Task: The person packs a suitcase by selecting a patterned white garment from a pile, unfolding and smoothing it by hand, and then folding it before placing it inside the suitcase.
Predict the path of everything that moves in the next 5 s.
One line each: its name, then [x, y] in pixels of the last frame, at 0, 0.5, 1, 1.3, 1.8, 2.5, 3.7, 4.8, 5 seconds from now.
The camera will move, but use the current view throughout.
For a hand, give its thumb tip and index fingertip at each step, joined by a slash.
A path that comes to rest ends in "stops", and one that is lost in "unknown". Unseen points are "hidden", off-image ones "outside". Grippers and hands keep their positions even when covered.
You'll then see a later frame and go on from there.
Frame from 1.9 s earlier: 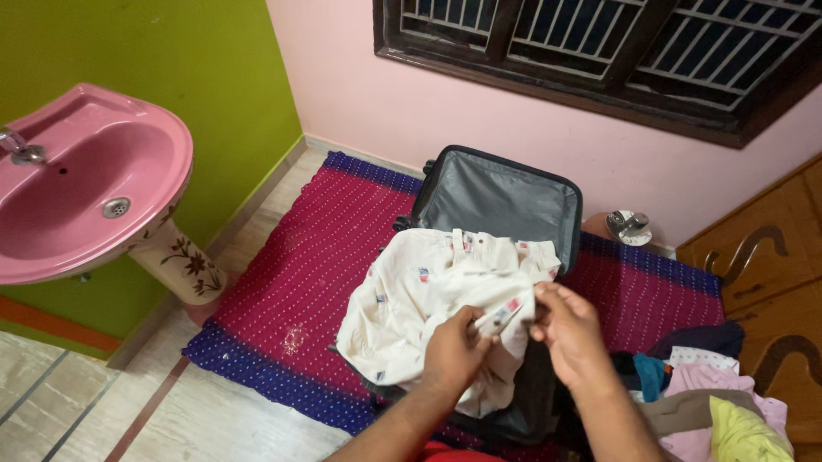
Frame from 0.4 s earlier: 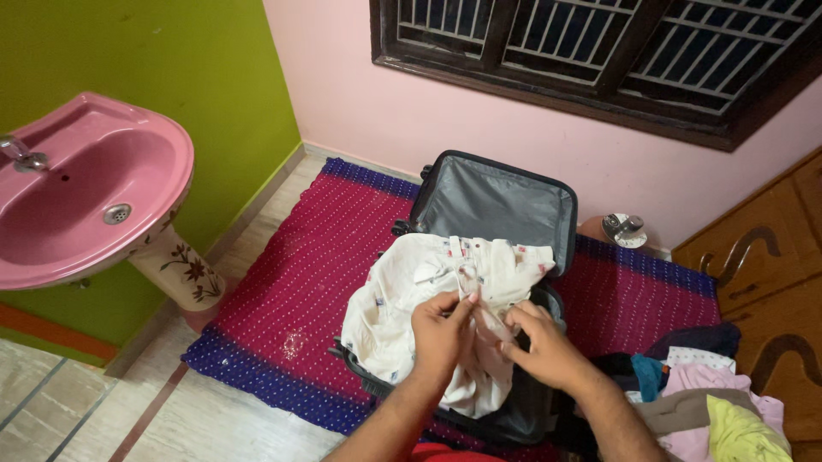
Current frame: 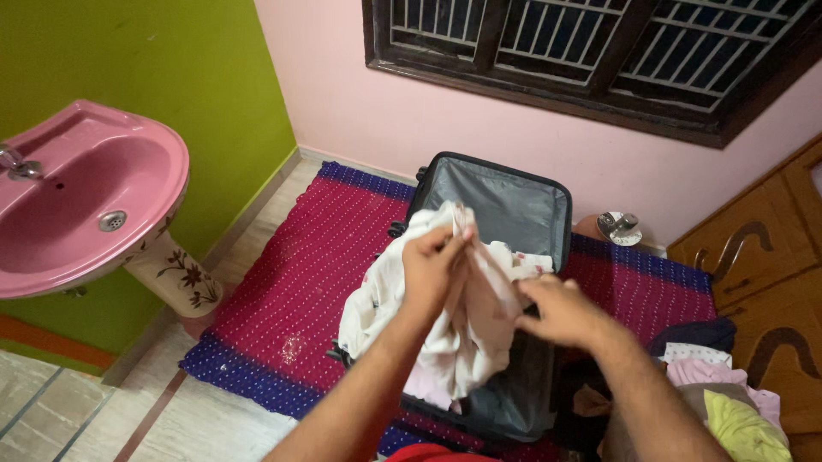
white patterned shirt: [456, 302] [517, 186] [477, 291] [461, 295] [431, 261] [466, 287] [448, 310] [447, 304] [445, 303]
left hand: [469, 232]/[470, 243] [495, 58]/[491, 41] [453, 218]/[451, 217] [448, 243]/[451, 243] [512, 279]/[511, 264] [458, 259]/[462, 245] [450, 280]/[448, 282] [462, 299]/[448, 271] [465, 295]/[451, 276]
right hand: [518, 316]/[516, 291] [638, 145]/[659, 118] [527, 312]/[526, 288] [507, 325]/[519, 294] [504, 265]/[487, 255] [485, 257]/[492, 256] [460, 302]/[458, 280] [468, 294]/[464, 293] [479, 284]/[467, 283]

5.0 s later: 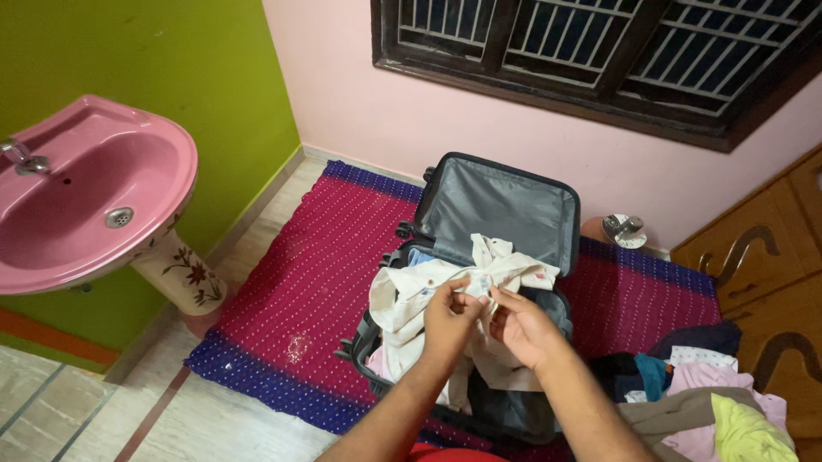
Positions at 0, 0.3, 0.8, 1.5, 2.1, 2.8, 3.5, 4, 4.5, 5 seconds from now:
white patterned shirt: [462, 308] [456, 296] [481, 294] [474, 314] [471, 312] [473, 316] [467, 320] [462, 313] [455, 295] [453, 294]
left hand: [483, 301]/[468, 281] [478, 317]/[474, 301] [475, 347]/[465, 317] [477, 289]/[480, 291] [473, 279]/[476, 288] [482, 294]/[484, 294] [477, 302]/[479, 303] stops
right hand: [498, 290]/[485, 288] [512, 281]/[504, 275] [570, 245]/[566, 237] [490, 297]/[486, 286] [498, 287]/[505, 262] [491, 298]/[505, 275] [484, 308]/[502, 282] [476, 306]/[489, 286] [474, 309]/[482, 296] [471, 311]/[479, 295]

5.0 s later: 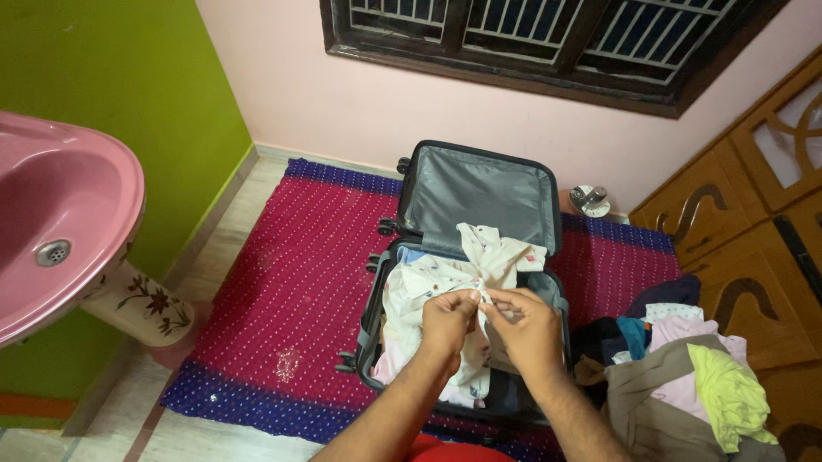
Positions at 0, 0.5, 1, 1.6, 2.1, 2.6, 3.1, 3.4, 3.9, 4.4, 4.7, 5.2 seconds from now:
white patterned shirt: [460, 290] [464, 295] [465, 301] [464, 302] [462, 295] [468, 297] [466, 295] [476, 292] [495, 298] [497, 292] stops
left hand: [477, 294]/[485, 298] [476, 297]/[482, 302] [474, 295]/[476, 298] [482, 302]/[487, 309] [480, 301]/[480, 291] [489, 325]/[487, 282] [502, 325]/[508, 282] [506, 322]/[493, 283] [515, 313]/[490, 283] [524, 308]/[499, 290] [523, 310]/[503, 298] [526, 309]/[514, 304]
right hand: [484, 306]/[490, 289] [488, 304]/[486, 302] [483, 296]/[479, 297] [492, 288]/[490, 283] [489, 310]/[491, 305] [501, 307]/[497, 297] [511, 307]/[527, 287] [526, 299]/[527, 290] [543, 299]/[545, 288] [534, 308]/[543, 285] stops

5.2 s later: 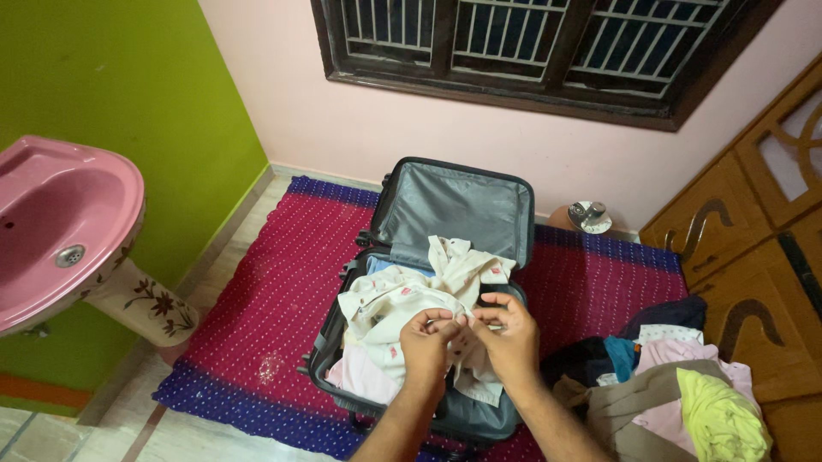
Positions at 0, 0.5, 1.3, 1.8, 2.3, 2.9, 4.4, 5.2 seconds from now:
right hand: [471, 320]/[483, 298] [474, 323]/[486, 303] [468, 326]/[480, 307] [468, 331]/[477, 319] [466, 329]/[482, 324] [473, 320]/[499, 316] [485, 288]/[492, 285] [469, 297]/[477, 283]

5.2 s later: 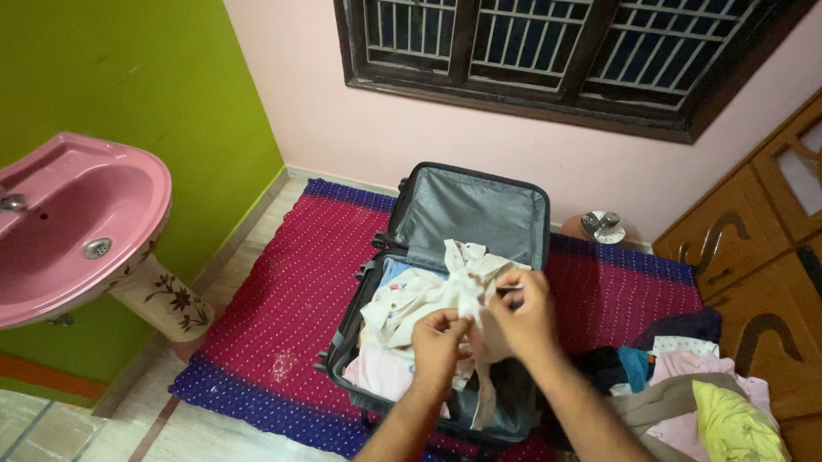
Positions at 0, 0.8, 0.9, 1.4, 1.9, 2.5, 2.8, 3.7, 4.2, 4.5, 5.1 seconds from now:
white patterned shirt: [450, 300] [442, 303] [442, 302] [442, 302] [441, 301] [440, 299] [440, 301] [436, 291] [433, 295] [425, 294] [419, 290]
left hand: [470, 317]/[471, 322] [466, 315]/[464, 309] [463, 314]/[463, 308] [463, 313]/[467, 314] [460, 310]/[463, 308] [460, 308]/[462, 308] [459, 313]/[464, 311] [457, 296]/[460, 304] [461, 316]/[459, 322] [432, 291]/[436, 298] [428, 286]/[430, 289]
right hand: [488, 299]/[496, 286] [477, 312]/[467, 312] [479, 310]/[470, 310] [480, 311]/[479, 308] [475, 313]/[469, 314] [474, 313]/[470, 308] [473, 318]/[470, 311] [470, 307]/[469, 306] [482, 283]/[476, 281] [445, 298]/[449, 285] [440, 313]/[437, 312]

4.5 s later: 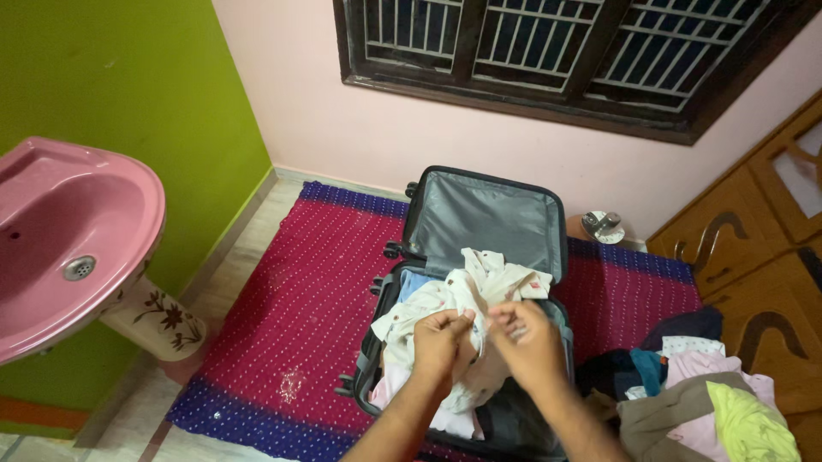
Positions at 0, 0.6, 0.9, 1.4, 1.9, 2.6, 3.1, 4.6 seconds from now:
white patterned shirt: [465, 318] [457, 314] [457, 317] [449, 321] [447, 323] stops
left hand: [472, 315]/[476, 322] [469, 310]/[470, 313] [462, 313]/[457, 324] [476, 336]/[477, 337] [473, 332]/[478, 337] [472, 341]/[479, 347] [469, 340]/[474, 345] [464, 343]/[472, 355]
right hand: [489, 323]/[491, 309] [481, 338]/[476, 337] [485, 336]/[483, 328] [488, 340]/[484, 332] [497, 344]/[493, 340] [486, 349]/[487, 342] [483, 353]/[486, 342] [468, 355]/[475, 355]

